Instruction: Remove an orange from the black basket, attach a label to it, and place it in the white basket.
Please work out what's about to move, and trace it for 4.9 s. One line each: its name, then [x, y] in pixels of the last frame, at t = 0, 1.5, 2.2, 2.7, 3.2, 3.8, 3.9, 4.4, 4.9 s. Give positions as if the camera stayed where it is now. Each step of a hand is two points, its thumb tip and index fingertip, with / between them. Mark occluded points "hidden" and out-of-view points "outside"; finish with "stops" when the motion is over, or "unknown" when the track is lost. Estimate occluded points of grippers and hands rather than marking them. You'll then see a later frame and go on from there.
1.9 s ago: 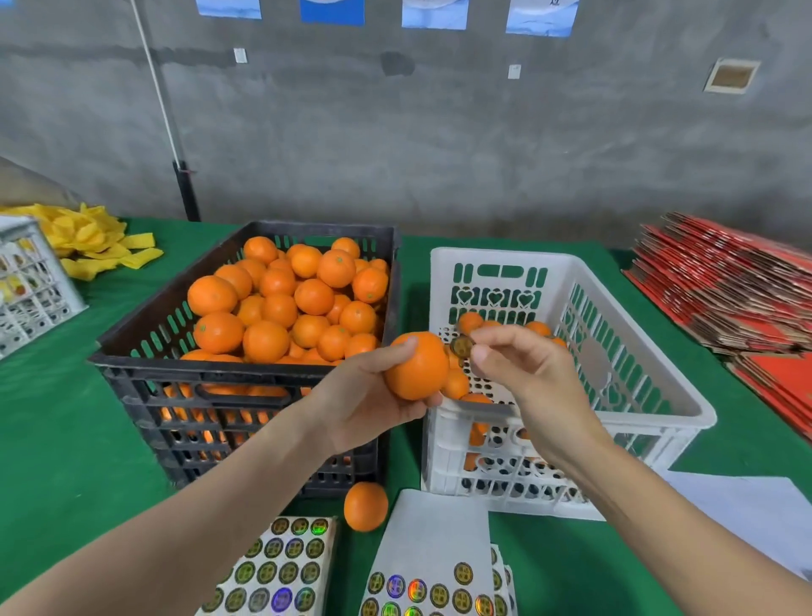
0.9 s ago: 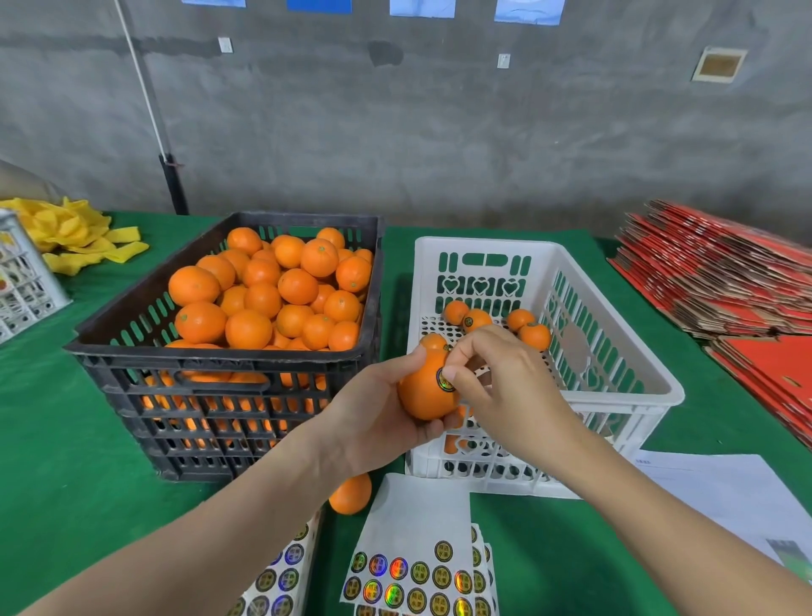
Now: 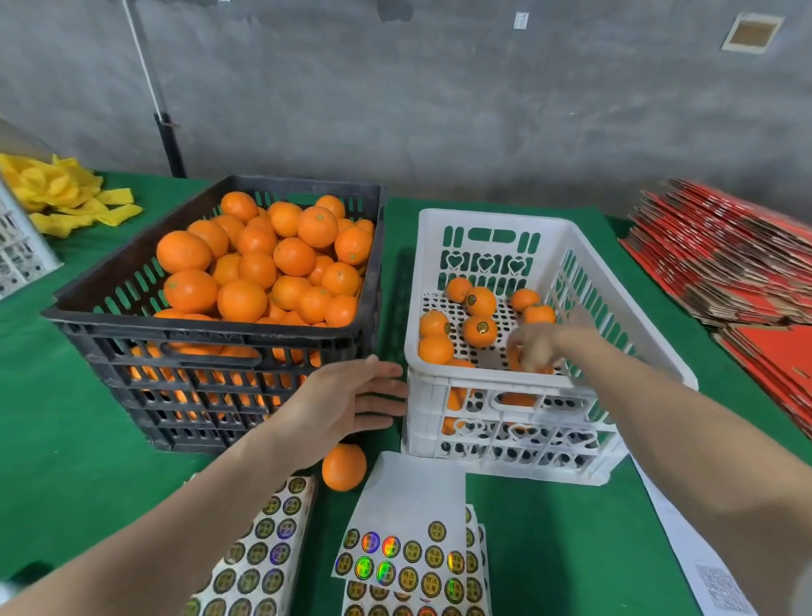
orange: [524, 354] [484, 357] stops
orange: [241, 301] [297, 256] [384, 416] [374, 403] [373, 380] [369, 381] [364, 381] [399, 419] [394, 402]
partly used sticker sheet: [406, 527] [406, 520] [395, 519] [379, 510] [377, 505] [381, 487] [379, 492] [361, 508] [384, 481]
round holographic sticker: [436, 531] [435, 531] [435, 479] [430, 468] [430, 465] [427, 465] [461, 455] [438, 323] [426, 349]
left hand: [375, 358]/[403, 373] [319, 278]/[311, 247] [389, 435]/[397, 430] [383, 413]/[402, 393] [367, 348]/[390, 377] [365, 346]/[387, 395] [359, 346]/[383, 396] [427, 426]/[391, 445] [401, 415]/[410, 408]
right hand: [523, 378]/[510, 355] [425, 492]/[447, 465] [426, 459]/[420, 444] [426, 460]/[422, 446] [430, 451]/[420, 444] [432, 451]/[423, 454] [430, 460]/[425, 464] [381, 454]/[433, 313] [404, 431]/[437, 327]

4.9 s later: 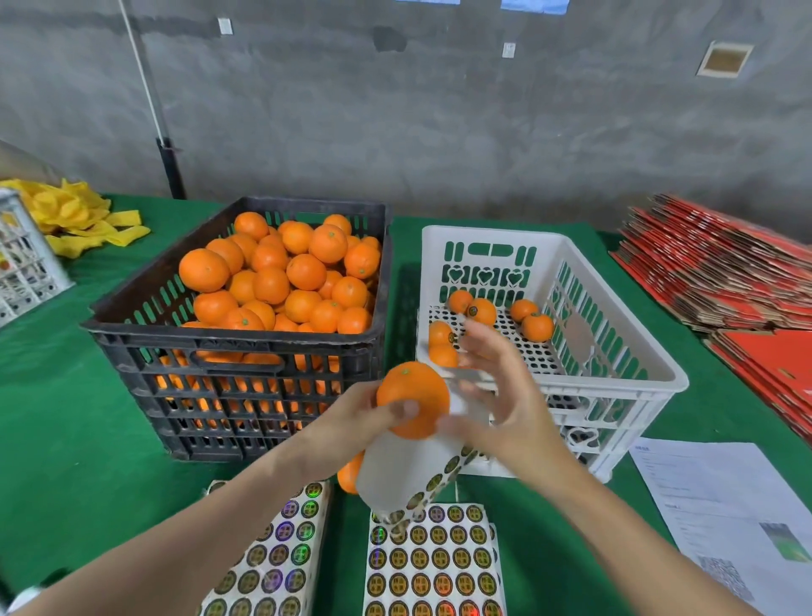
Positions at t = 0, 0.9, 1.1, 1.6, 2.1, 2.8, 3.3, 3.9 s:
orange: [412, 399] [412, 389] [411, 397] [500, 276] hidden hidden [498, 325] [498, 325]
partly used sticker sheet: [412, 464] [424, 484] [426, 489] [427, 444] [418, 410] [412, 423] [361, 488] [348, 493]
round holographic sticker: [446, 344] [429, 390] [425, 402] [521, 271] hidden hidden hidden hidden
round holographic sticker: hidden hidden hidden [505, 437] [492, 375] [470, 391] [433, 397] [418, 410]
left hand: [423, 407]/[426, 406] [412, 374]/[441, 382] [411, 376]/[443, 390] [428, 345]/[432, 379] [413, 369]/[426, 344] [398, 337]/[382, 275] [414, 403]/[429, 416] [400, 402]/[414, 417]
right hand: [427, 421]/[455, 327] [423, 382]/[422, 381] [418, 387]/[444, 314] [478, 294]/[505, 250] [502, 338]/[502, 317] [470, 396]/[457, 379] [427, 398]/[415, 388] [410, 412]/[406, 403]

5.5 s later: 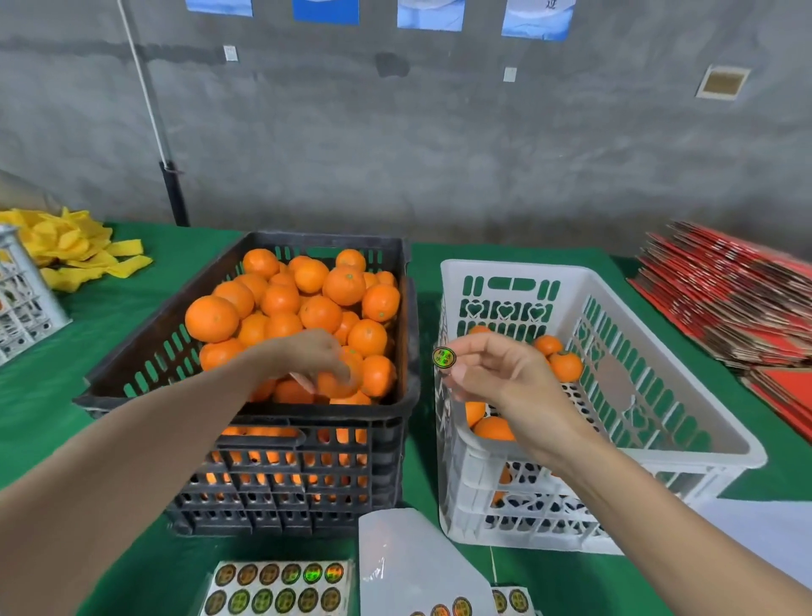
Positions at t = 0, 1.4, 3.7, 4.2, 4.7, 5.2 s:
orange: [337, 372] [456, 390] hidden hidden hidden hidden
orange: hidden hidden [366, 295] [457, 533] [451, 510] [437, 489]
partly used sticker sheet: [416, 572] [416, 572] [423, 591] outside outside [434, 612]
round holographic sticker: [444, 358] [489, 406] hidden hidden hidden hidden
round holographic sticker: hidden outside [460, 611] [477, 596] [492, 570] [486, 563]
left hand: [355, 373]/[353, 370] [475, 362]/[480, 373] [390, 302]/[357, 275] [480, 547]/[469, 536] [479, 509]/[468, 492] [445, 449]/[457, 481]
right hand: [447, 368]/[440, 355] [485, 396]/[488, 399] [443, 556]/[448, 541] [472, 566]/[456, 554] [493, 580]/[482, 555] [488, 568]/[488, 562]

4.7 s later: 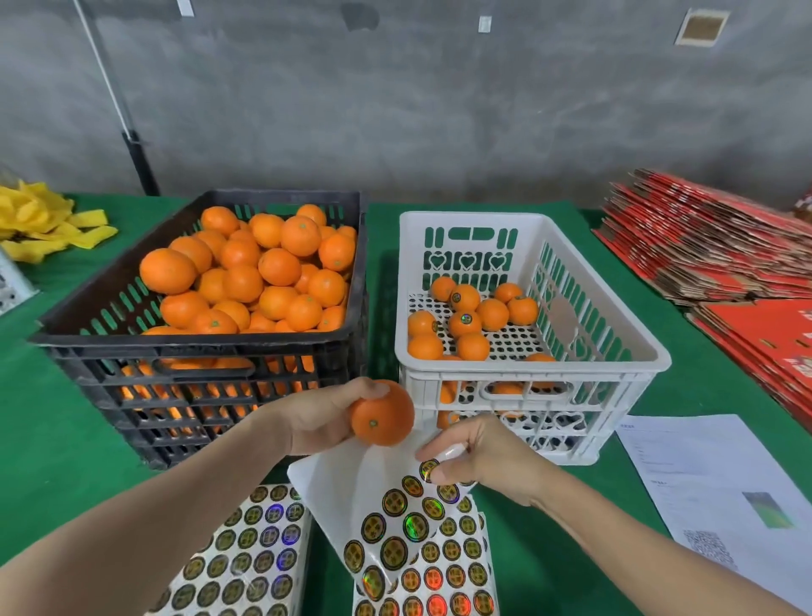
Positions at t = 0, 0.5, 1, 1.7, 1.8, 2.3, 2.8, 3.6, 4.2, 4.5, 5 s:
orange: [382, 413] [380, 405] [380, 405] [377, 404] [375, 400] [369, 400] [377, 401] [402, 395] [407, 378] [410, 377] [422, 350]
partly used sticker sheet: [378, 505] [373, 501] [363, 501] [365, 496] [364, 497] [359, 502] [362, 503] [385, 488] [390, 483] [392, 480] [407, 459]
round holographic sticker: [430, 471] [423, 464] [420, 468] [420, 451] [420, 451] [416, 450] [417, 463] [422, 417] [426, 378] [426, 371] [433, 350]
left hand: [394, 400]/[407, 406] [383, 368]/[401, 400] [384, 369]/[400, 407] [380, 369]/[398, 417] [378, 364]/[397, 413] [371, 367]/[389, 413] [383, 366]/[398, 406] [382, 338]/[417, 401] [414, 368]/[426, 406] [418, 370]/[432, 396] [418, 338]/[442, 376]
right hand: [427, 475]/[415, 453] [420, 464]/[415, 454] [415, 462]/[406, 441] [414, 447]/[404, 434] [415, 444]/[407, 439] [417, 457]/[407, 432] [419, 457]/[410, 457] [400, 390]/[455, 304] [423, 366]/[417, 369] [422, 359]/[421, 364] [390, 380]/[402, 312]

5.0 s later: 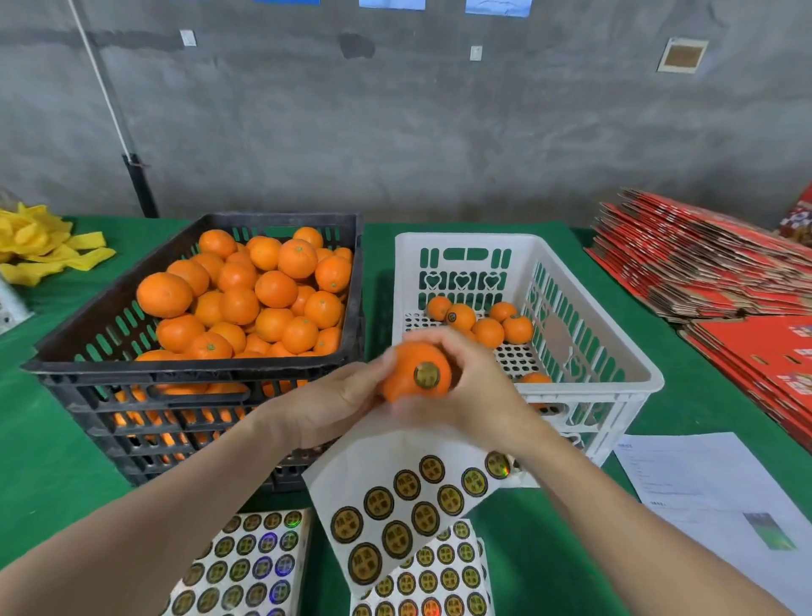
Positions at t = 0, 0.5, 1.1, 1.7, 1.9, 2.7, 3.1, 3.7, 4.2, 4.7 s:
orange: [416, 375] [517, 359] hidden hidden hidden hidden hidden hidden hidden hidden
orange: hidden hidden hidden hidden hidden hidden [218, 301] [371, 358] [396, 375] [406, 392]
partly used sticker sheet: [400, 489] [391, 445] [363, 452] [310, 469] [298, 470] [311, 438] [291, 476] [378, 522] [410, 503] [413, 486]
round holographic sticker: [499, 465] [474, 400] [448, 396] [395, 393] [388, 387] [335, 284] [312, 322] [391, 371] [415, 385] [423, 391]
left hand: [412, 364]/[436, 400] [388, 405]/[403, 390] [362, 404]/[383, 396] [325, 412]/[345, 413] [310, 421]/[340, 417] [189, 371]/[170, 366] [202, 282]/[229, 275] [359, 334]/[399, 349] [394, 337]/[424, 361] [436, 429]/[448, 375]
right hand: [384, 406]/[396, 337] [513, 372]/[514, 346] [442, 401]/[424, 388] [390, 393]/[379, 382] [387, 384]/[384, 377] [351, 390]/[326, 284] [344, 410]/[306, 322] [426, 462]/[387, 368] [453, 461]/[414, 375] [448, 451]/[416, 378]

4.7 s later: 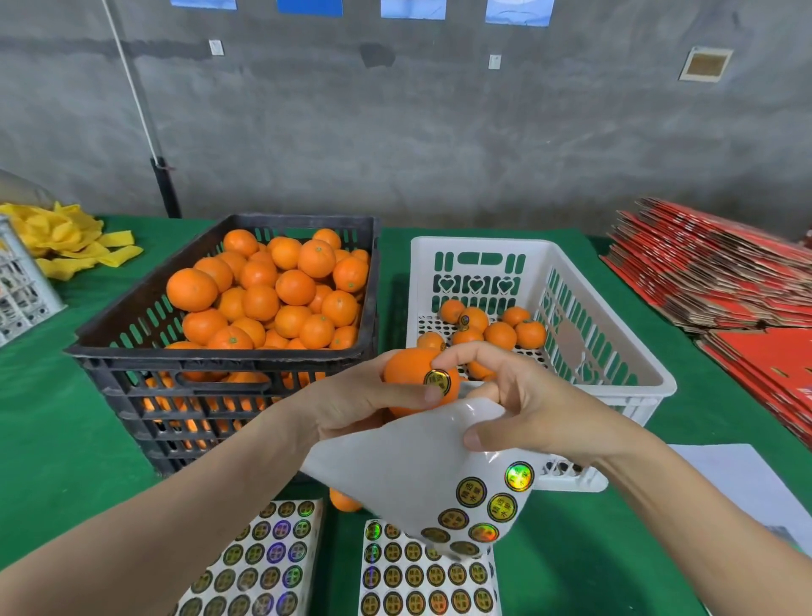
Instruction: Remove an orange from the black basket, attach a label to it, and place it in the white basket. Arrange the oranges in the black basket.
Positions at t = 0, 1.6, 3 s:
partly used sticker sheet: [425, 472] [475, 388] [383, 344]
left hand: [449, 416]/[461, 370] [474, 304]/[477, 316] [388, 344]/[409, 348]
right hand: [459, 441]/[430, 370] [502, 348]/[492, 305] [418, 361]/[420, 365]

